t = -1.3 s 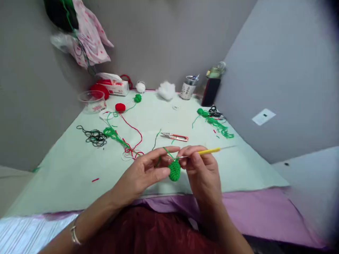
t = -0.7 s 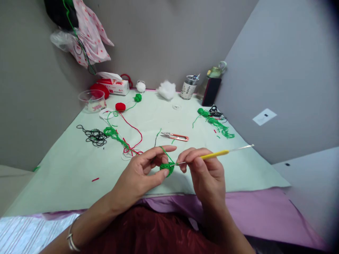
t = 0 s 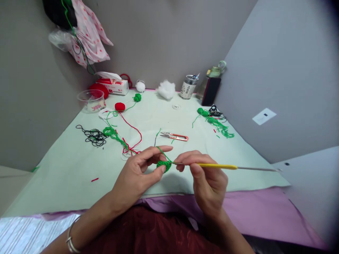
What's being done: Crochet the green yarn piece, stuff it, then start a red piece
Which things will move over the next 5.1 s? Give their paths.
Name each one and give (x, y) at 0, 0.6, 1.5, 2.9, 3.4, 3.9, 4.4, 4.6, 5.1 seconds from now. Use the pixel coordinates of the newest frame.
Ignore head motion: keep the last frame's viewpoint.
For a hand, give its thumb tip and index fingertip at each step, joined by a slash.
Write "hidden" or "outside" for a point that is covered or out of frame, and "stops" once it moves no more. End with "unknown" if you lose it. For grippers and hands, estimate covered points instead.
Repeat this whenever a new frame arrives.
yellow-handled crochet hook: (218, 167) (213, 156) (213, 185) (208, 160) (209, 159) (218, 169) (210, 183) (219, 173) (217, 159)
left hand: (167, 167)/(173, 149) (169, 164)/(171, 150) (167, 163)/(173, 155) (170, 161)/(168, 138) (170, 162)/(165, 136) (169, 162)/(166, 139) (173, 163)/(169, 143) (172, 162)/(167, 140) (171, 163)/(169, 143)
right hand: (192, 164)/(183, 164) (195, 156)/(186, 160) (181, 172)/(171, 170) (185, 159)/(178, 158) (190, 157)/(182, 159) (189, 164)/(179, 165) (181, 168)/(173, 168) (189, 162)/(180, 164) (196, 159)/(185, 162)

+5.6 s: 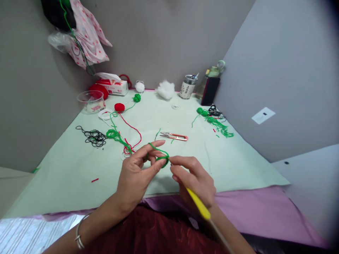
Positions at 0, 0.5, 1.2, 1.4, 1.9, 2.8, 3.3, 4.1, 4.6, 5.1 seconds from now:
yellow-handled crochet hook: (199, 205) (182, 202) (206, 161) (195, 188) (204, 157) (203, 194) (186, 201) (211, 160) (207, 153) (204, 185)
green crochet piece: (163, 161) (167, 162) (167, 166) (166, 168) (167, 166) (163, 162) (161, 157) (167, 165) (166, 166) (161, 162)
left hand: (168, 158)/(164, 143) (170, 160)/(164, 138) (170, 160)/(171, 142) (173, 161)/(169, 140) (170, 162)/(171, 143) (166, 160)/(168, 144) (164, 156)/(164, 139) (169, 164)/(168, 138) (169, 163)/(169, 141) (163, 161)/(169, 146)
right hand: (174, 173)/(165, 171) (171, 171)/(162, 166) (183, 156)/(176, 157) (174, 166)/(167, 160) (183, 154)/(176, 155) (177, 171)/(168, 171) (169, 171)/(159, 167) (188, 155)/(180, 158) (189, 154)/(181, 158) (177, 171)/(169, 170)

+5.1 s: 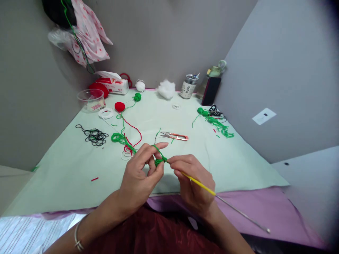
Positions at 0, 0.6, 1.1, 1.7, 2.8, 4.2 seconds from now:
yellow-handled crochet hook: (203, 186) (210, 187) (209, 183) (201, 193) (213, 168) (214, 161)
green crochet piece: (160, 162) (163, 163) (164, 163) (165, 164) (167, 165) (166, 169)
left hand: (162, 161)/(168, 146) (167, 162)/(169, 144) (166, 163)/(170, 145) (171, 164)/(167, 143) (174, 164)/(171, 140) (170, 170)/(172, 143)
right hand: (176, 171)/(168, 170) (181, 171)/(172, 169) (179, 169)/(171, 170) (174, 169)/(166, 164) (188, 163)/(178, 163) (190, 163)/(181, 165)

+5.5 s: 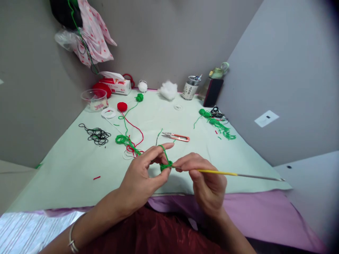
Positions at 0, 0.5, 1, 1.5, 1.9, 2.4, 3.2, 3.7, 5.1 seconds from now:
yellow-handled crochet hook: (218, 173) (212, 199) (193, 206) (190, 213) (233, 169) (242, 178) (219, 173) (186, 182) (196, 131)
green crochet piece: (166, 167) (164, 165) (165, 161) (170, 164) (172, 173) (169, 170) (165, 172) (159, 163) (185, 141)
left hand: (168, 168)/(174, 146) (166, 165)/(174, 146) (169, 161)/(171, 141) (177, 164)/(169, 136) (177, 168)/(178, 139) (174, 170)/(178, 141) (173, 166)/(178, 139) (165, 148)/(170, 134) unknown
right hand: (190, 169)/(181, 170) (180, 177)/(172, 178) (174, 173)/(165, 170) (177, 176)/(168, 169) (205, 165)/(195, 167) (209, 171)/(198, 172) (183, 163)/(175, 164) (170, 157)/(161, 150) (189, 129)/(184, 133)

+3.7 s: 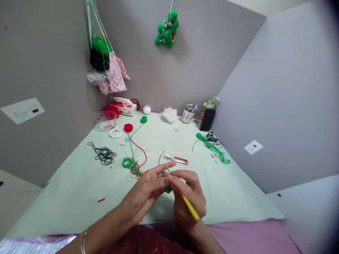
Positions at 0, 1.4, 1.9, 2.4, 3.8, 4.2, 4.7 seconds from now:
yellow-handled crochet hook: (191, 207) (196, 159) (197, 159) (200, 166) (192, 181) (192, 180) (197, 192)
green crochet piece: (167, 188) (186, 167) (188, 167) (185, 178) (167, 194) (170, 194) (173, 194)
right hand: (176, 183)/(171, 177) (190, 156)/(185, 159) (191, 157)/(186, 159) (191, 165)/(185, 167) (188, 182)/(184, 189) (186, 182)/(182, 186) (179, 184)/(174, 183)

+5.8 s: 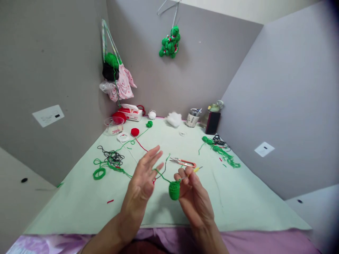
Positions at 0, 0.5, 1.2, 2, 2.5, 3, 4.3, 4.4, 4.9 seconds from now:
yellow-handled crochet hook: (195, 170) (193, 171) (194, 189) (201, 177) (203, 218) (201, 212) (201, 182) (200, 185) (198, 188)
green crochet piece: (174, 190) (174, 191) (174, 200) (164, 191) (162, 189) (166, 192) (167, 194) (168, 193) (167, 191)
left hand: (151, 179)/(159, 154) (167, 187)/(168, 163) (173, 196)/(165, 158) (169, 191)/(165, 161) (167, 188)/(162, 162) (170, 187)/(167, 165) (171, 189)/(170, 165) (171, 186)/(169, 162) (173, 191)/(172, 166)
right hand: (191, 171)/(189, 175) (188, 171)/(185, 175) (179, 189)/(173, 189) (189, 178)/(181, 184) (180, 199)/(171, 197) (179, 195)/(172, 190) (184, 181)/(177, 183) (183, 183)/(175, 184) (182, 183)/(175, 186)

